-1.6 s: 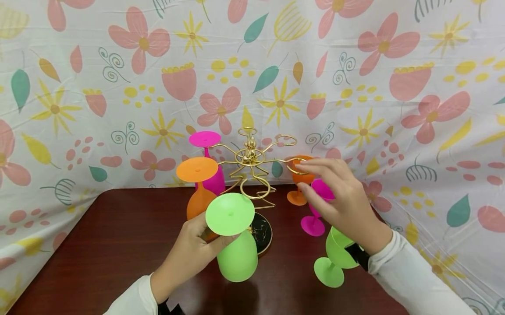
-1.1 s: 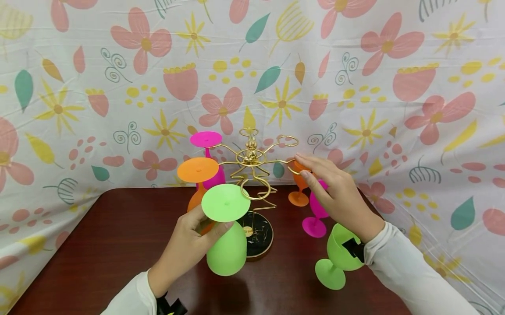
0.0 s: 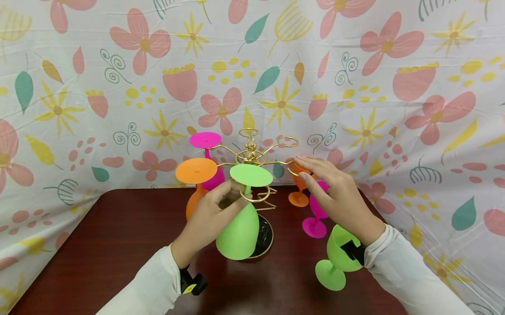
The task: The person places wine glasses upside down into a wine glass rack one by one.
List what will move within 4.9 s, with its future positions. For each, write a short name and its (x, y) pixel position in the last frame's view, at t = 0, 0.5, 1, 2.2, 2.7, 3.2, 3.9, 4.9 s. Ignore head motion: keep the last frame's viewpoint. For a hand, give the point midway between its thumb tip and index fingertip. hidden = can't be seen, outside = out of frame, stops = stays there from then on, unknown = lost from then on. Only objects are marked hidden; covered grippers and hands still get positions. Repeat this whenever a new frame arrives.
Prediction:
green plastic wine glass: (241, 219) (252, 221) (253, 225) (252, 224) (252, 224) (252, 224) (252, 224) (245, 227)
left hand: (256, 198) (264, 204) (252, 216) (255, 128) (262, 146) (257, 149) (257, 149) (262, 150)
right hand: (306, 171) (305, 171) (305, 172) (305, 172) (305, 171) (305, 166) (300, 131) (295, 140)

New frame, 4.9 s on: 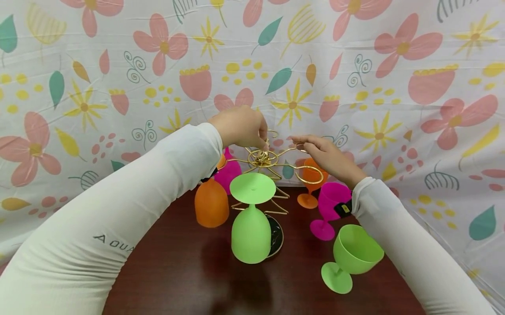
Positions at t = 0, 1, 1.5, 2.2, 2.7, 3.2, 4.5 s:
green plastic wine glass: (252, 222) (229, 215) (228, 215) (214, 204) (205, 198) (207, 191) (208, 192)
left hand: (271, 149) (269, 149) (270, 149) (269, 148) (268, 147) (268, 144) (221, 178)
right hand: (304, 141) (305, 149) (304, 153) (301, 166) (297, 170) (293, 170) (297, 168)

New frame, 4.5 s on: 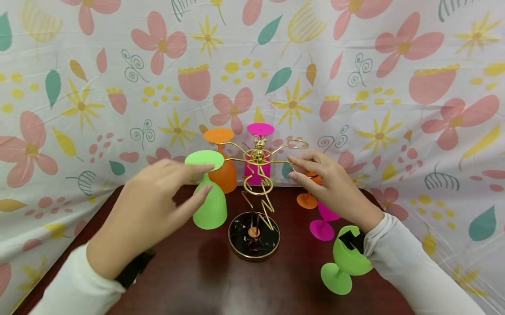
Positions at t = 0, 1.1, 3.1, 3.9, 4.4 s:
green plastic wine glass: (347, 260) (347, 260) (310, 249) (285, 266) (281, 260)
left hand: (219, 179) (233, 230) (229, 238) (264, 253) (285, 250)
right hand: (297, 169) (338, 198) (334, 214) (290, 243) (283, 247)

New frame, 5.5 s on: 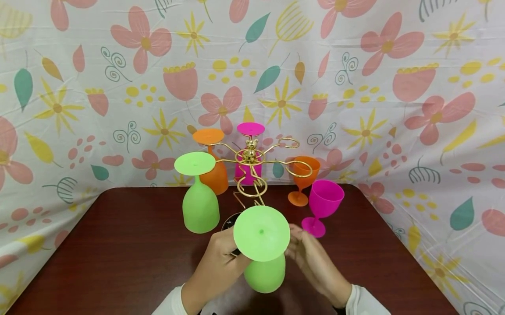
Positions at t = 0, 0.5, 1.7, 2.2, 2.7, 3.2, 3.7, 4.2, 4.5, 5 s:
green plastic wine glass: (264, 253) (250, 249) (224, 219) (239, 211) (252, 212) (255, 219) stops
left hand: (272, 245) (257, 243) (233, 203) (253, 190) (265, 196) (268, 205) (240, 202) (230, 171) (241, 151) (262, 132)
right hand: (291, 228) (325, 185) (311, 171) stops

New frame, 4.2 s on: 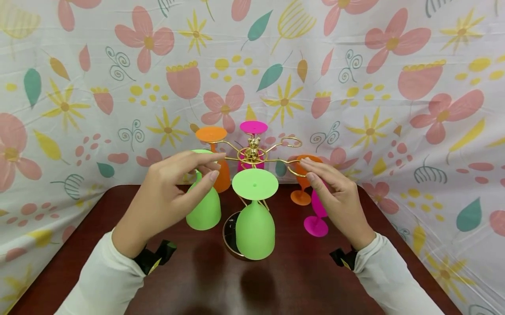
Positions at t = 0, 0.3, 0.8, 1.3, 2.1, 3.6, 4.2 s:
green plastic wine glass: (255, 218) (255, 218) (255, 218) (255, 218) (255, 218) (229, 215) (228, 215)
left hand: (229, 169) (240, 149) (262, 131) (266, 144) (263, 146) (262, 144) (257, 141)
right hand: (312, 172) (312, 171) (313, 173) (313, 174) (310, 132) (300, 147) (296, 146)

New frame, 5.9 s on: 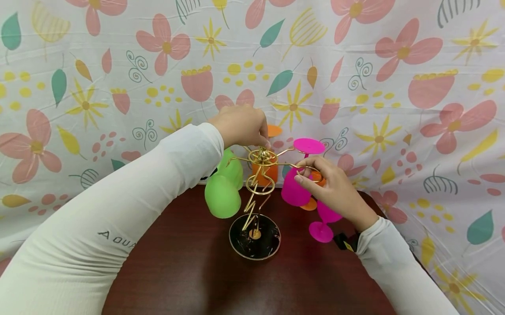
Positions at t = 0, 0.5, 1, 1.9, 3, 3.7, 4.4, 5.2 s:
green plastic wine glass: (232, 170) (231, 171) (232, 167) (239, 161) (241, 152) stops
green plastic wine glass: (223, 188) (213, 196) (209, 197) (215, 188) (219, 175) stops
left hand: (276, 148) (270, 147) (272, 148) (277, 143) (281, 134) (224, 190) (222, 197) (219, 196)
right hand: (304, 173) (303, 169) (294, 176) (293, 171) (293, 171) (294, 172) (309, 174) (336, 190)

